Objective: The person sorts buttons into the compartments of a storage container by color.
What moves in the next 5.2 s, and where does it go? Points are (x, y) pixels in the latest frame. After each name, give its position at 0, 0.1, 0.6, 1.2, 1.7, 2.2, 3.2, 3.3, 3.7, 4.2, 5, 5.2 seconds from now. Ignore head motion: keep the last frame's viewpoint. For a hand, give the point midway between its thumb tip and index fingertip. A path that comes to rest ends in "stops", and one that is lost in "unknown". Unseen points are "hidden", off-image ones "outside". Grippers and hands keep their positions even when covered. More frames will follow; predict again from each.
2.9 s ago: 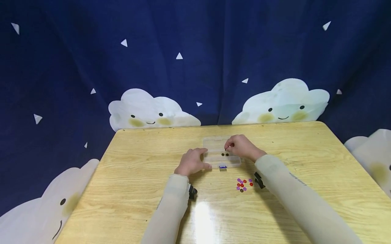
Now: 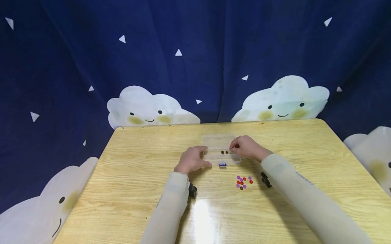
dark brown button: (241, 188) (241, 188) (241, 188) (241, 188) (241, 188) (241, 188) (240, 187) (240, 187) (240, 186) (239, 180) (238, 168) (237, 164)
right hand: (232, 151) (233, 151) (237, 159) (242, 174) (241, 186) (241, 187) (242, 187) (242, 187) (242, 187) (241, 180) (240, 168) (239, 165)

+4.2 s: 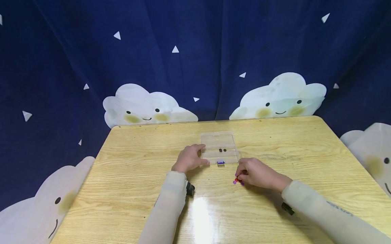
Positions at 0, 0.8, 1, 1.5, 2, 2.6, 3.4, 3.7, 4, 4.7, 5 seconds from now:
dark brown button: (237, 178) (236, 166) (236, 162) (233, 157) (228, 150) (221, 146) (222, 147) (222, 148) (222, 149) (221, 149) (219, 150)
right hand: (239, 178) (238, 166) (237, 163) (235, 157) (230, 149) (223, 144) (224, 146) (225, 147) stops

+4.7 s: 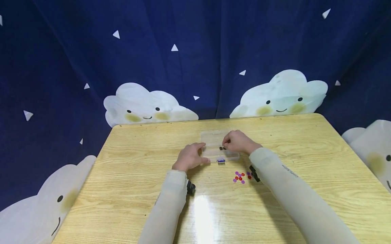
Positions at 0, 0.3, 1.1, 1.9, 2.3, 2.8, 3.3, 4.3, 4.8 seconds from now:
right hand: (227, 147) (228, 147) (239, 147) (246, 161) (245, 171) (243, 174) (245, 174) (244, 173) (246, 169)

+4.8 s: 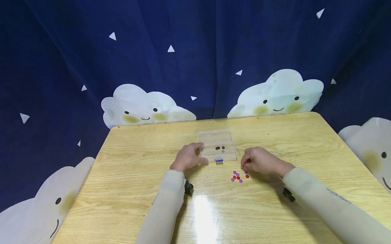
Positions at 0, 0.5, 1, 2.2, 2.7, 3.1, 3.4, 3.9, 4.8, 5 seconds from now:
red button: (243, 168) (244, 161) (243, 154) (228, 146) (224, 144) (219, 145) (220, 145) (220, 145) (221, 148) (221, 148)
right hand: (244, 168) (245, 161) (245, 154) (231, 146) (227, 144) (222, 144) (222, 145) (222, 145) stops

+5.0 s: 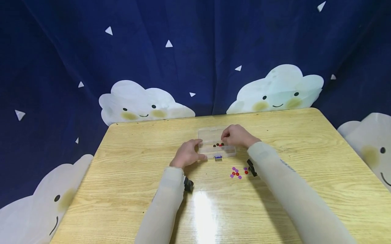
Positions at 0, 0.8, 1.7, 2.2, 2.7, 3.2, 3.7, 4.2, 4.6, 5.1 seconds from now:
red button: (246, 172) (246, 172) (246, 172) (246, 172) (246, 172) (245, 172) (244, 171) (243, 173) (244, 165) (241, 154)
right hand: (224, 141) (234, 145) (243, 161) (246, 170) (246, 172) (246, 172) (247, 172) (246, 173) (246, 165) (243, 155)

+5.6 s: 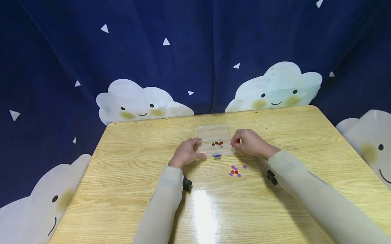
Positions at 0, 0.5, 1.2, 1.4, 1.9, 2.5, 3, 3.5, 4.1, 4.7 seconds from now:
red button: (232, 144) (227, 137) (217, 139) (216, 140) (216, 140) stops
right hand: (234, 146) (229, 138) (220, 140) (219, 140) (219, 141) (218, 141) (219, 139) (224, 140) (230, 150) (232, 165)

